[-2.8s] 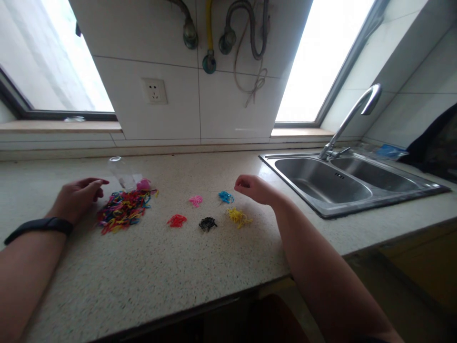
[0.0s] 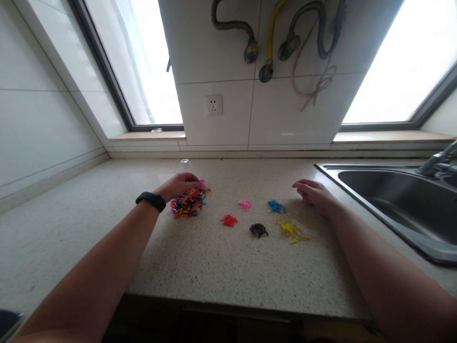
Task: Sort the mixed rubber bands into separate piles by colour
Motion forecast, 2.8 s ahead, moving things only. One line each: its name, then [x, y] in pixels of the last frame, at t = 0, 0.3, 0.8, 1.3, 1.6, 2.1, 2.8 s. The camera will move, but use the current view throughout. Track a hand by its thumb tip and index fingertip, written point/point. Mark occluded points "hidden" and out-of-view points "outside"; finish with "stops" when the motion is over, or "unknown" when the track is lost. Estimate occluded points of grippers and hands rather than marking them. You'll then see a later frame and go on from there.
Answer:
red rubber band: hidden [219, 184] [245, 191] [240, 187] [240, 190] [232, 216] hidden
left hand: [201, 184]/[200, 186] [221, 186]/[220, 185] [244, 188]/[240, 186] [237, 187]/[234, 188] [238, 191]/[234, 190] [231, 217]/[230, 218] [221, 202]/[220, 204]

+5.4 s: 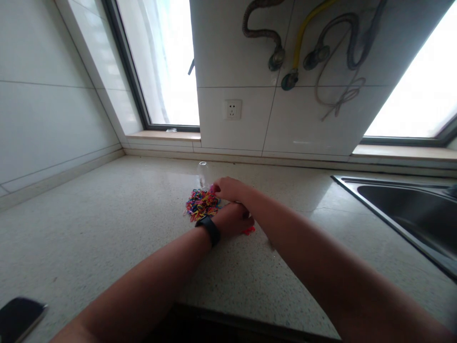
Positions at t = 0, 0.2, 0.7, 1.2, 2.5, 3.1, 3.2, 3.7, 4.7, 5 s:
red rubber band: hidden [214, 191] [244, 186] [307, 199] [249, 228] hidden hidden hidden hidden hidden
left hand: [251, 221]/[256, 218] [251, 219]/[255, 219] [255, 219]/[254, 221] [256, 217]/[254, 222] [250, 205]/[250, 209] [252, 208]/[251, 211] [252, 210]/[251, 214] [216, 187]/[214, 190] [214, 198]/[211, 198] [222, 192]/[218, 194]
right hand: [218, 195]/[215, 194] [218, 195]/[214, 194] [248, 187]/[245, 188] [308, 201]/[308, 200] [255, 236]/[258, 240] [306, 198]/[305, 200] [309, 197]/[308, 199] [312, 197]/[311, 200] [308, 200]/[306, 202] [307, 200]/[306, 203]

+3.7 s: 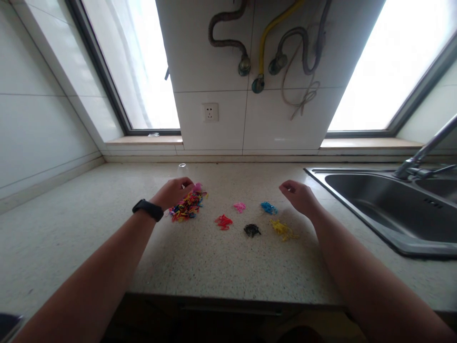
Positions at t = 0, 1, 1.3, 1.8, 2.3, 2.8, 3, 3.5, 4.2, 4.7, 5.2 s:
red rubber band: hidden hidden [198, 190] [225, 186] [222, 203] [219, 227] [219, 225] hidden hidden hidden hidden
left hand: [195, 186]/[194, 190] [194, 197]/[192, 197] [200, 191]/[197, 192] [220, 189]/[218, 191] [217, 207]/[216, 209] [216, 229]/[213, 232] [216, 226]/[214, 228] [214, 223]/[214, 223] [214, 227]/[213, 228] [209, 224]/[207, 226] [208, 225]/[208, 225]
right hand: [280, 187]/[280, 191] [278, 191]/[278, 193] [278, 191]/[278, 194] [277, 191]/[277, 194] [277, 192]/[277, 194] [275, 193]/[276, 195] [275, 193]/[275, 195] [274, 193]/[275, 196] [254, 193]/[254, 197] [212, 195]/[209, 195] [205, 196]/[208, 195]

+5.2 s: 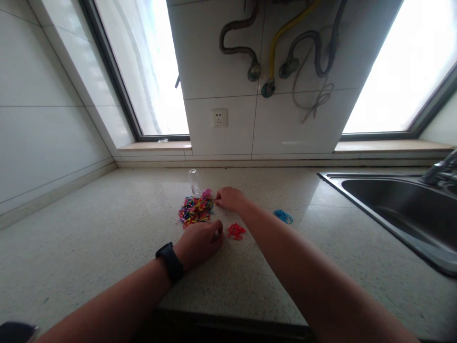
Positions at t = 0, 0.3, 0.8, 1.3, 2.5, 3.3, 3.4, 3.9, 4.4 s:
yellow rubber band: [215, 201] [216, 201] [270, 199] [293, 203] [296, 235] hidden hidden hidden hidden
right hand: [216, 203]/[218, 201] [218, 203]/[218, 202] [270, 200]/[269, 197] [295, 201]/[293, 200] [299, 241]/[301, 241] [298, 243]/[293, 237] [297, 245]/[291, 237] [301, 245]/[292, 237] [300, 249]/[294, 242]

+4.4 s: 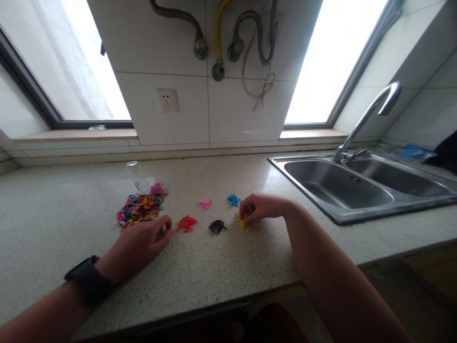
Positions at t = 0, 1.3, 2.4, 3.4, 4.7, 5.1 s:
left hand: [170, 232]/[168, 233] [170, 232]/[168, 232] [170, 232]/[168, 232] [170, 232]/[168, 233] [135, 199]/[137, 200] [131, 205]/[134, 202]
right hand: [245, 227]/[242, 221] [252, 228]/[248, 216] [250, 235]/[237, 215] [249, 201]/[244, 200] [248, 196]/[246, 199] [249, 195]/[247, 198]

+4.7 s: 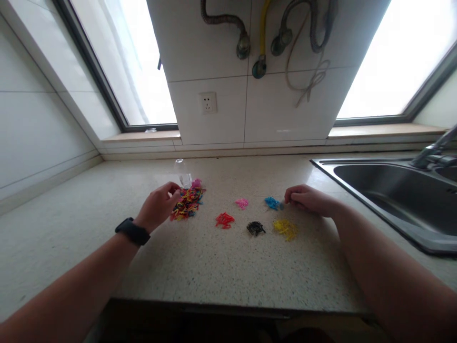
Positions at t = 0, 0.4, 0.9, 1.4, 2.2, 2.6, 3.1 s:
blue rubber band: hidden hidden hidden hidden [185, 193] [218, 214] [238, 229]
left hand: [182, 193]/[182, 194] [177, 198]/[179, 195] [179, 196]/[178, 196] [178, 195]/[177, 194] [185, 194]/[184, 193] [216, 218]/[213, 217] [233, 232]/[230, 232]
right hand: [290, 201]/[287, 204] [290, 200]/[287, 203] [290, 199]/[288, 202] [291, 198]/[287, 201] [289, 198]/[286, 201] [286, 191]/[281, 192] [242, 240]/[236, 228]

